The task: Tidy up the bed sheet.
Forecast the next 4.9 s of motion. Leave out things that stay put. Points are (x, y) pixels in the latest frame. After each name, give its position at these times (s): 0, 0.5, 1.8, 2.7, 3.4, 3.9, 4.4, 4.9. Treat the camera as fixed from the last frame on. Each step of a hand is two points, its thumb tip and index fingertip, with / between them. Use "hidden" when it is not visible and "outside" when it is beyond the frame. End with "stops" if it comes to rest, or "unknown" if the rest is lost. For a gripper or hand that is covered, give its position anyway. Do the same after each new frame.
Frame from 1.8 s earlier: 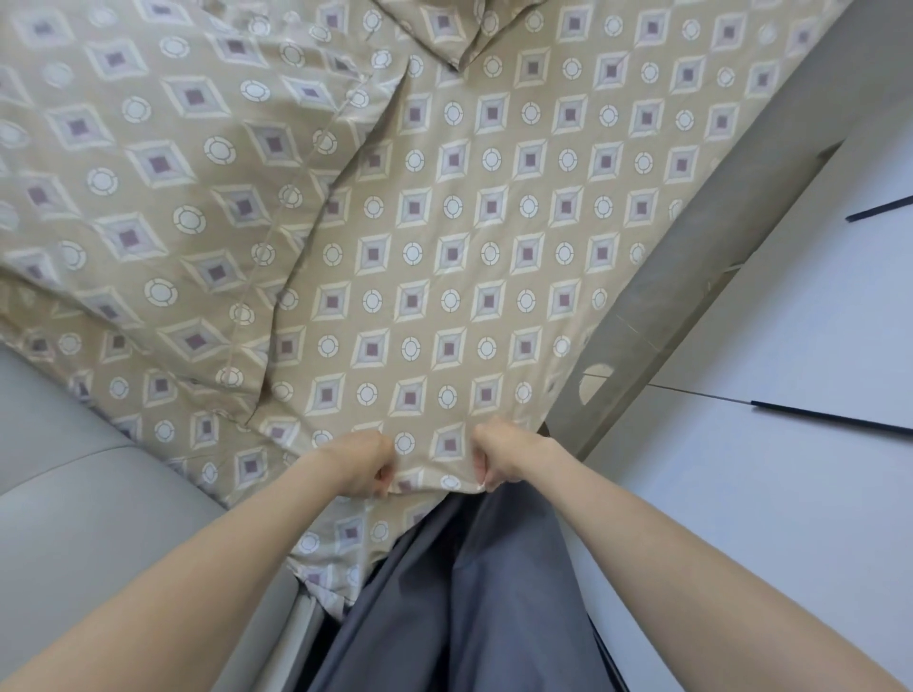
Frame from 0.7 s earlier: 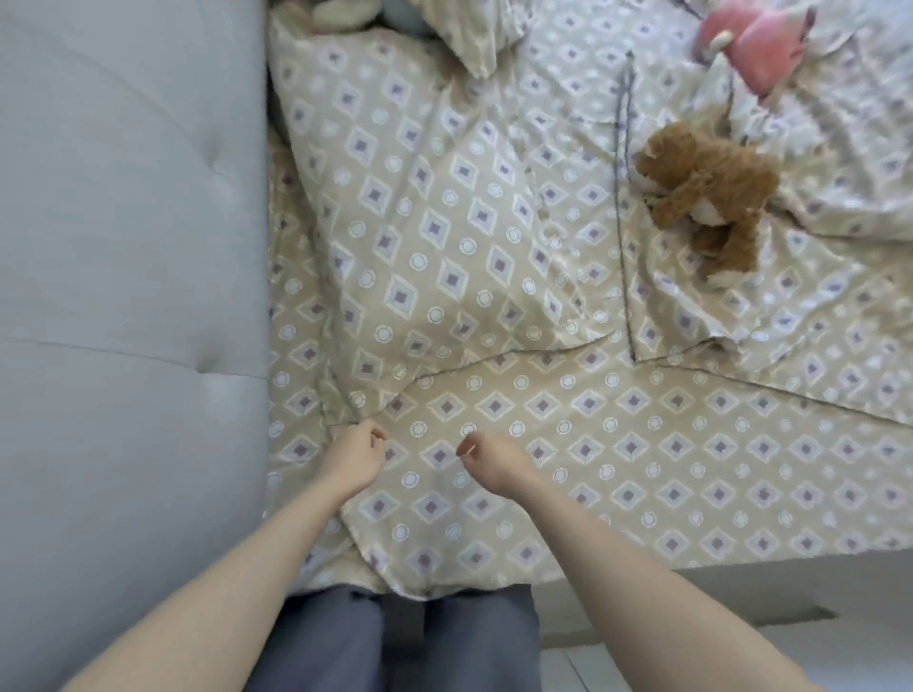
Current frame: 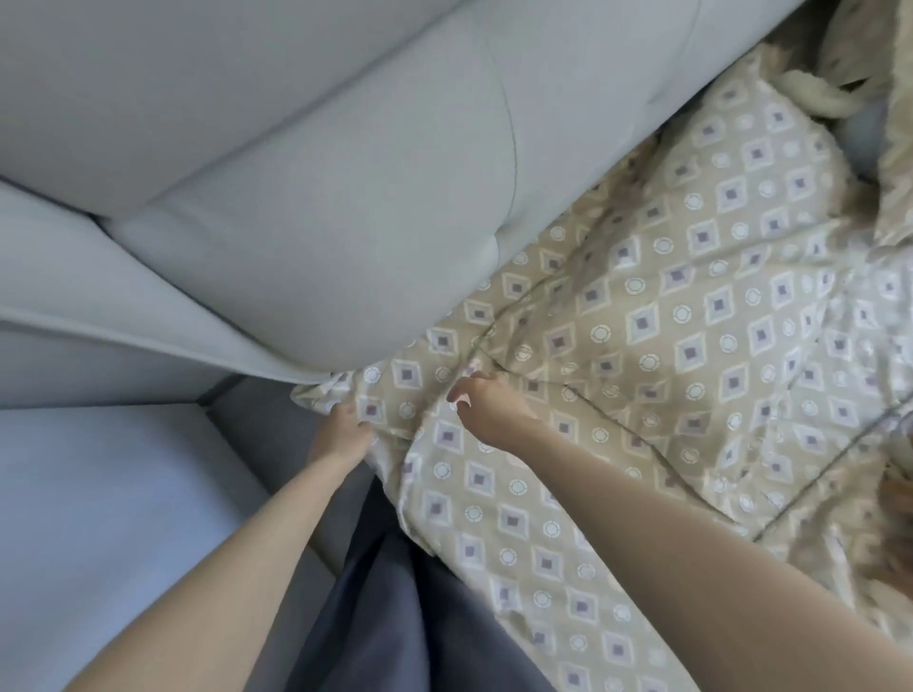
beige patterned bed sheet: (571, 542) (525, 528) (527, 514) (803, 404) stops
beige patterned pillow: (699, 300) (699, 300) (699, 300) (699, 300) (698, 263) (605, 333) (581, 359) (587, 337)
left hand: (366, 424)/(354, 403) (355, 408)/(333, 415) (303, 406)/(292, 400) (482, 347)/(491, 322) (645, 270)/(586, 262) (556, 321)/(487, 297) (516, 358)/(540, 311) (633, 271)/(658, 229)
right hand: (466, 396)/(451, 392) (422, 381)/(398, 350) (451, 372)/(454, 338) (624, 376)/(635, 338) (767, 358)/(772, 383) (707, 448)/(722, 458) (625, 469)/(640, 438) (671, 316)/(702, 278)

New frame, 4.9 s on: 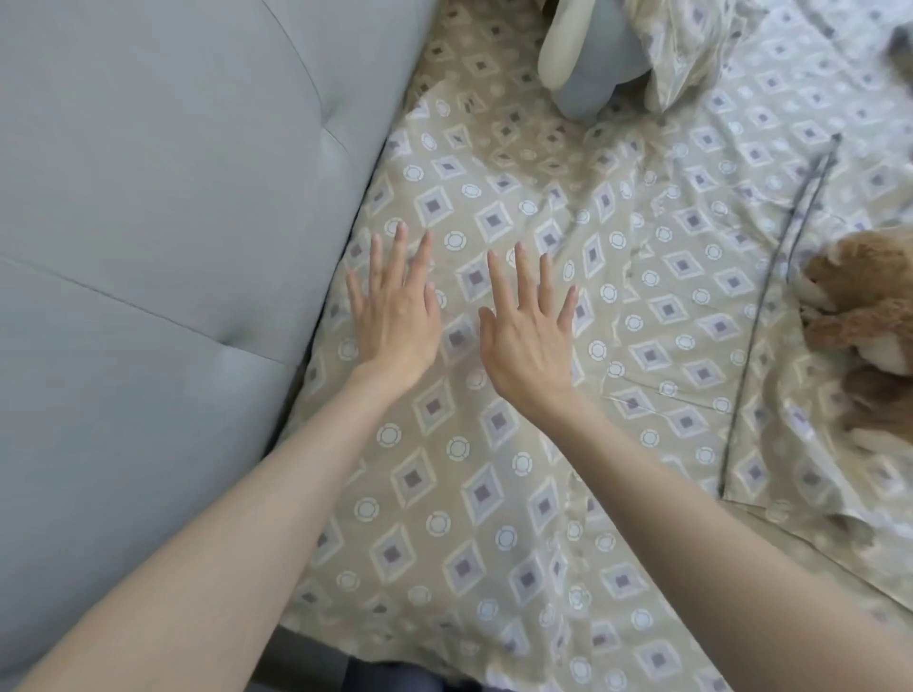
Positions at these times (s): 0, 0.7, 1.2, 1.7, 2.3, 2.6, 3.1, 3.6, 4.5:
beige patterned thin blanket: (842, 457) (842, 457) (842, 457) (842, 457) (842, 457) (842, 457) (842, 457) outside outside
brown teddy bear: (870, 321) (870, 321) (870, 321) (870, 321) (870, 321) (870, 321) (870, 321) (870, 321) (897, 307)
left hand: (425, 286)/(423, 230) (426, 264)/(431, 214) (427, 374)/(417, 330) (474, 270)/(491, 231) outside outside outside (861, 536)/(816, 418) (829, 416)/(784, 430)
right hand: (489, 309)/(495, 255) (522, 330)/(522, 285) (479, 437)/(486, 392) (687, 411)/(676, 364) outside outside outside (871, 563)/(866, 537) outside

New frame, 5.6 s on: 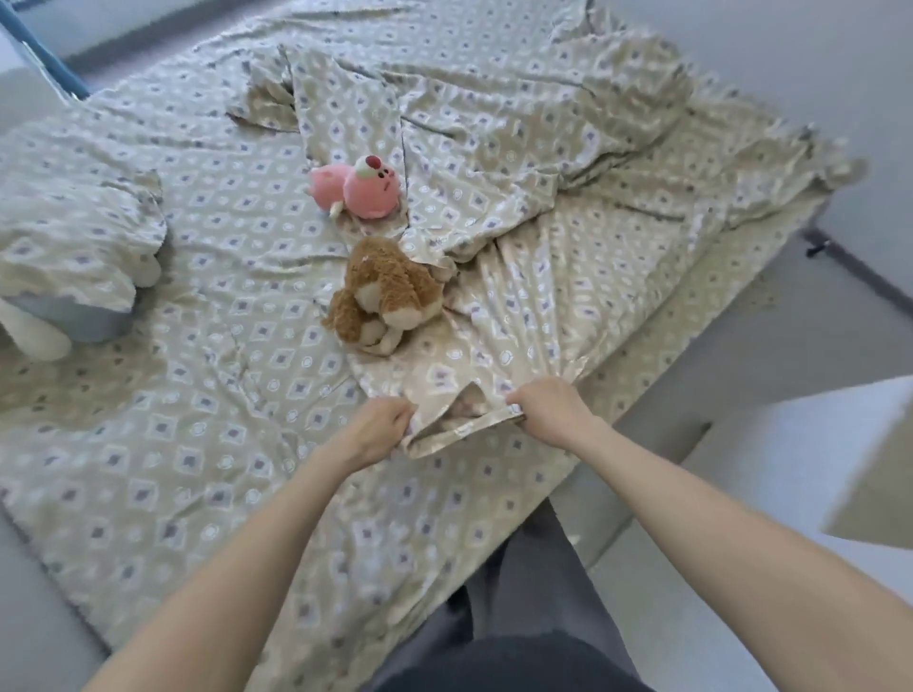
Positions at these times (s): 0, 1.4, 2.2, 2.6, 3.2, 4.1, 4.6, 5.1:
beige patterned thin blanket: (542, 214) (535, 355) (499, 383) (493, 370) (459, 374) (488, 356) (497, 352) (501, 345)
brown teddy bear: (382, 293) (308, 284) stops
left hand: (410, 404)/(402, 433) (448, 520)/(447, 511) (404, 414)/(394, 411) (380, 365)/(348, 360) (287, 388)/(280, 372) (396, 387)/(417, 368) (392, 351)/(396, 346) (414, 360)/(422, 353)
right hand: (535, 407)/(522, 415) (553, 603)/(548, 577) (427, 569)/(433, 540) (432, 540)/(439, 547) (408, 554)/(412, 558) (468, 431)/(474, 421) (507, 432)/(511, 443) (515, 434)/(521, 447)

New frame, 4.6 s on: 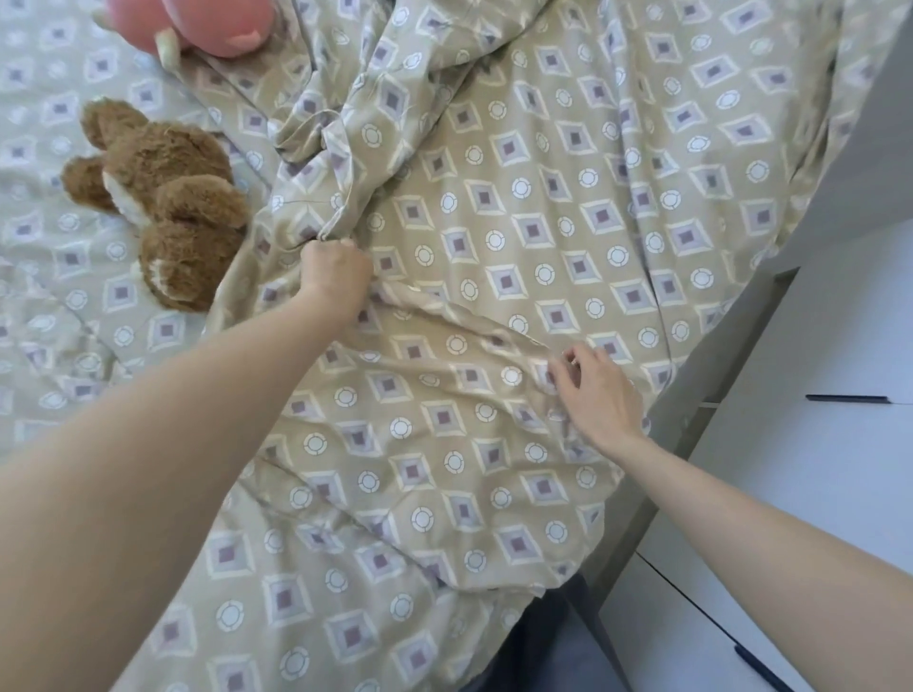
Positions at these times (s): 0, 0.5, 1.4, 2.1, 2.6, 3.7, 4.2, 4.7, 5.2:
beige patterned thin blanket: (514, 228) (518, 215) (537, 259) (520, 343) (516, 335) (522, 336) (528, 313) (530, 301) (536, 306)
left hand: (336, 273)/(343, 264) (379, 280)/(389, 266) (491, 403)/(511, 382) (487, 584)/(495, 568) (486, 544)/(490, 539) (469, 615)/(469, 597) (579, 426)/(576, 419) (536, 396)/(555, 385) (574, 375)/(589, 363)
right hand: (558, 358)/(566, 372) (570, 357)/(583, 374) (670, 441)/(676, 444) (558, 588)/(571, 555) (561, 569)/(557, 568) (552, 634)/(539, 608) (670, 469)/(664, 446) (605, 526)/(605, 479) (687, 470)/(693, 459)

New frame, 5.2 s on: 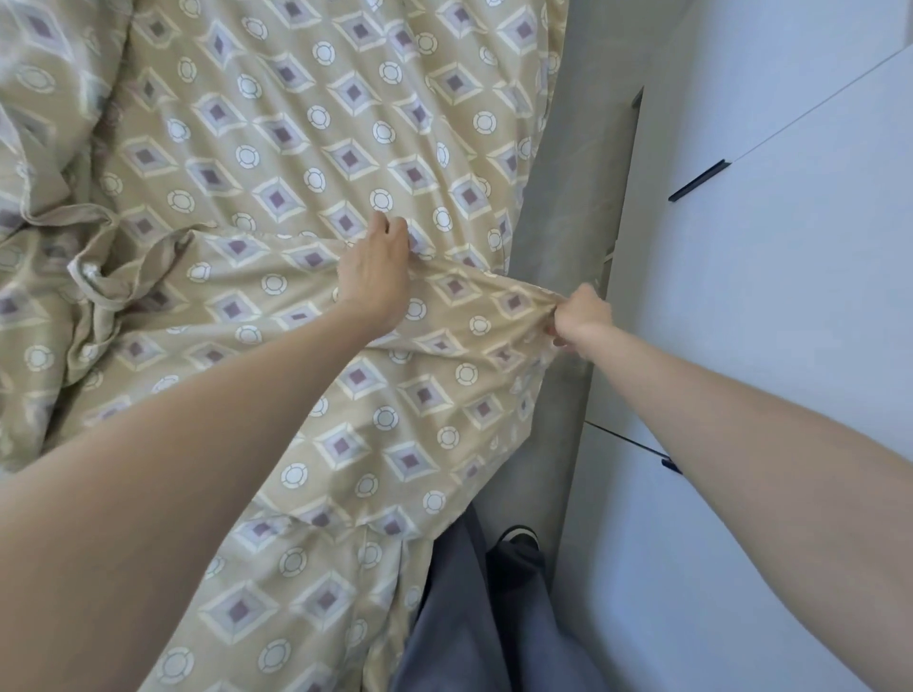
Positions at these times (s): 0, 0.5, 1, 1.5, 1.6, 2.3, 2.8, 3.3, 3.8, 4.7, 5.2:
beige patterned thin blanket: (300, 200) (283, 214) (261, 212) (241, 216) (240, 220) (248, 221) (272, 234) (270, 234) (274, 231) (228, 146) (114, 111)
left hand: (384, 260)/(398, 243) (414, 439)/(400, 425) (361, 496)/(375, 473) (353, 540)/(351, 528) (355, 543)/(348, 525) (356, 514)/(369, 505) (424, 519)/(448, 494) (418, 508)/(438, 514) (438, 520)/(451, 526) (185, 442)/(186, 430) (72, 438)/(40, 483)
right hand: (558, 315)/(567, 303) (470, 304)/(461, 279) (426, 279)/(424, 263) (430, 279)/(420, 267) (427, 277)/(418, 268) (426, 266)/(414, 267) (500, 291)/(487, 277) (502, 277)/(493, 280) (509, 277)/(500, 275) (274, 264)/(267, 252) (155, 258)/(150, 258)

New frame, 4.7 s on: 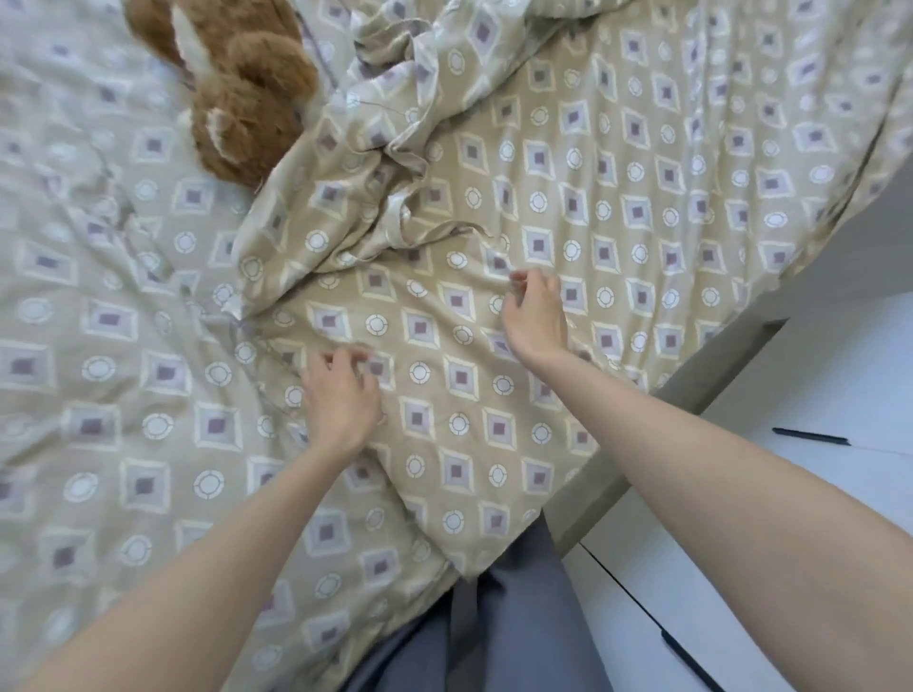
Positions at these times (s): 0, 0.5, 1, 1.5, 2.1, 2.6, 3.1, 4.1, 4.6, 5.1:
beige patterned thin blanket: (556, 200) (503, 125) (466, 102) (464, 108) (481, 111) (487, 123) (505, 137) (508, 146) (512, 155) (528, 116)
left hand: (363, 370)/(359, 358) (279, 305)/(225, 319) (219, 303)/(213, 291) (207, 304)/(214, 311) (261, 322)/(255, 340) (276, 369)/(283, 377) (335, 434)/(340, 442) (401, 491)/(392, 506) (438, 535)/(418, 534) (395, 487)/(375, 497)
right hand: (516, 292)/(512, 277) (433, 225)/(424, 219) (429, 175)/(422, 171) (442, 165)/(434, 169) (461, 187)/(473, 192) (488, 209)/(487, 214) (550, 281)/(548, 288) (599, 332)/(592, 328) (616, 370)/(617, 348) (596, 334)/(601, 309)

